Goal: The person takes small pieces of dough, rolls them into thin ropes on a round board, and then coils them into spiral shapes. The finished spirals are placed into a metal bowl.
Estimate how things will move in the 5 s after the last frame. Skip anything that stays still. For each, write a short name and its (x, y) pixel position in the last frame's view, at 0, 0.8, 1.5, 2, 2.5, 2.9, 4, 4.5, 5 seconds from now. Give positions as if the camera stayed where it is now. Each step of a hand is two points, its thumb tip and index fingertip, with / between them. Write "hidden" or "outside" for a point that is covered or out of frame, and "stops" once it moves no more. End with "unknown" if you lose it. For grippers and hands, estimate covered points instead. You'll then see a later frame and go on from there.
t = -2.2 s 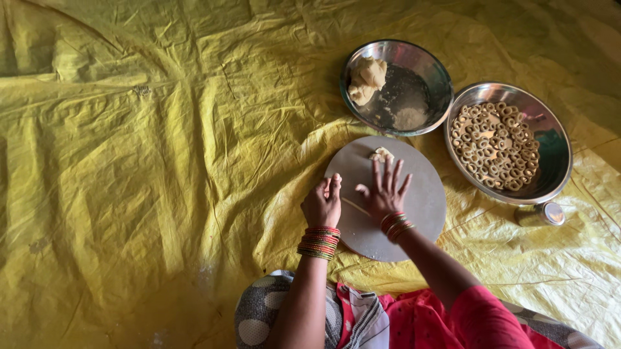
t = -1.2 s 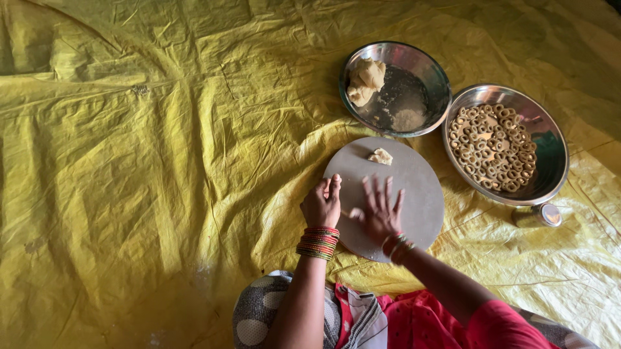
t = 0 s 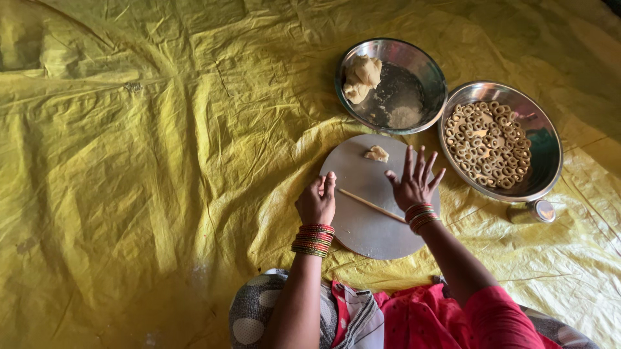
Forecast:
thin dough rope: (373, 206) (372, 204) (358, 219) (353, 215) (347, 220) (343, 223) (371, 199) stops
right hand: (386, 171)/(411, 146) (371, 184)/(394, 157) (357, 221)/(375, 189) (347, 191)/(367, 163) (341, 207)/(360, 175) (340, 211)/(359, 178) (374, 176)/(397, 153) (376, 176)/(399, 154) (380, 178)/(404, 158)

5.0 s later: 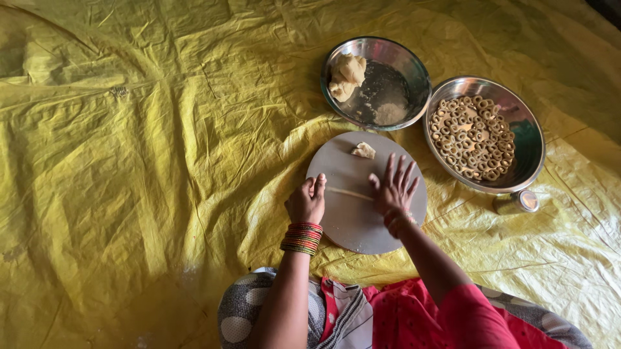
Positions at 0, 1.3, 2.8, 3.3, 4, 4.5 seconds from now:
thin dough rope: (362, 196) (370, 194) (363, 206) (364, 204) (380, 192) (375, 195)
right hand: (369, 175)/(393, 155) (383, 179)/(410, 153) (374, 207)/(396, 174) (372, 213)/(390, 181) (436, 148)/(461, 131) (388, 197)/(410, 164)

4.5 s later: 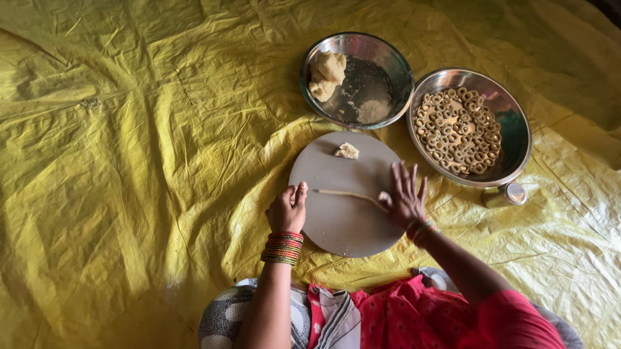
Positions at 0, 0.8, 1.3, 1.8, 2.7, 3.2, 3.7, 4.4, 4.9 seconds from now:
right hand: (374, 198)/(395, 164) (386, 174)/(407, 149) (384, 180)/(402, 151) (376, 177)/(395, 149) (380, 169)/(397, 143) (371, 171)/(390, 147) (370, 172)/(389, 147) (402, 175)/(421, 155) (411, 218)/(415, 209)

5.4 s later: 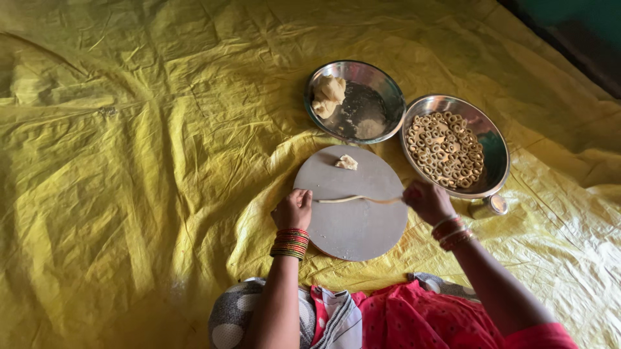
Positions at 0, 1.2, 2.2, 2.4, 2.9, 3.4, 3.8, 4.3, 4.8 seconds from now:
thin dough rope: (361, 198) (350, 190) (341, 186) (350, 186) (357, 190) (342, 188) (351, 185) (341, 187) (357, 184)
right hand: (403, 198)/(408, 196) (392, 190)/(404, 172) (346, 201)/(362, 173) (355, 196)/(374, 170) (383, 177)/(405, 157) (344, 219)/(356, 186) (359, 205)/(373, 177) (348, 211)/(364, 182) (385, 169)/(407, 150)

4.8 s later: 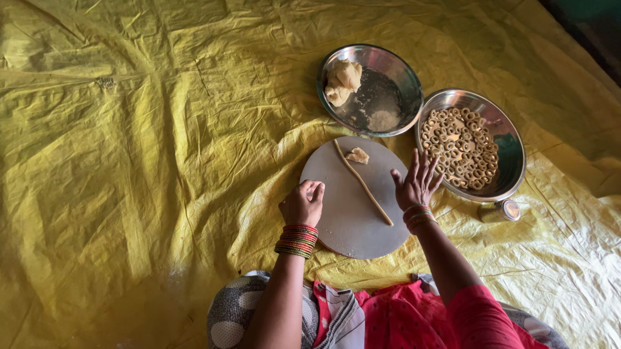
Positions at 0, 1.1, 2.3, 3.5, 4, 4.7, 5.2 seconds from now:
thin dough rope: (364, 184) (351, 179) (363, 201) (362, 218) (362, 217) (370, 211) (350, 185)
right hand: (393, 170)/(417, 151) (360, 181)/(380, 156) (382, 247)/(383, 243) (338, 171)/(359, 143) (339, 172)/(358, 143) (356, 178)/(363, 170) (345, 184)/(345, 180)

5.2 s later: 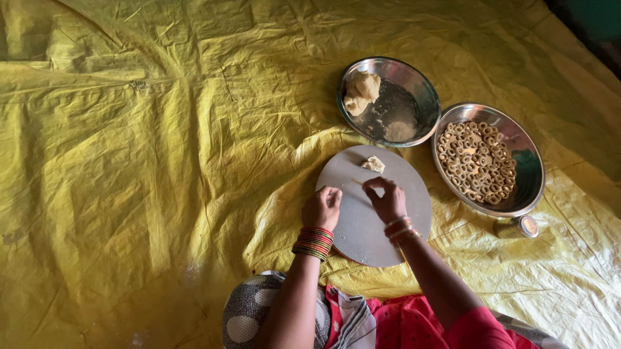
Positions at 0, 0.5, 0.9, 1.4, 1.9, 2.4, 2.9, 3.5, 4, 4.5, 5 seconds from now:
thin dough rope: (370, 189) (353, 208) (351, 205) (349, 207) (354, 214) (359, 215) (357, 217) (350, 213) (354, 217) stops
small dough ring: hidden hidden hidden hidden hidden hidden hidden (322, 208) (326, 207) (337, 204) (338, 204)
left hand: (339, 192)/(336, 196) (341, 203)/(342, 216) (341, 202)/(344, 208) (343, 211)/(343, 208) (347, 210)/(345, 205) (348, 211)/(348, 204) (338, 211)/(342, 206) (316, 213)/(321, 211) (327, 209)/(323, 210) (332, 207)/(328, 210) (335, 210)/(332, 212)
right hand: (365, 189)/(365, 185) (355, 213)/(354, 202) (353, 215)/(353, 203) (347, 215)/(341, 208) (348, 217)/(343, 210) (352, 215)/(345, 209) (348, 216)/(342, 213) (351, 208)/(346, 199) (354, 203)/(351, 195) (352, 207)/(342, 198) (350, 210)/(343, 200)

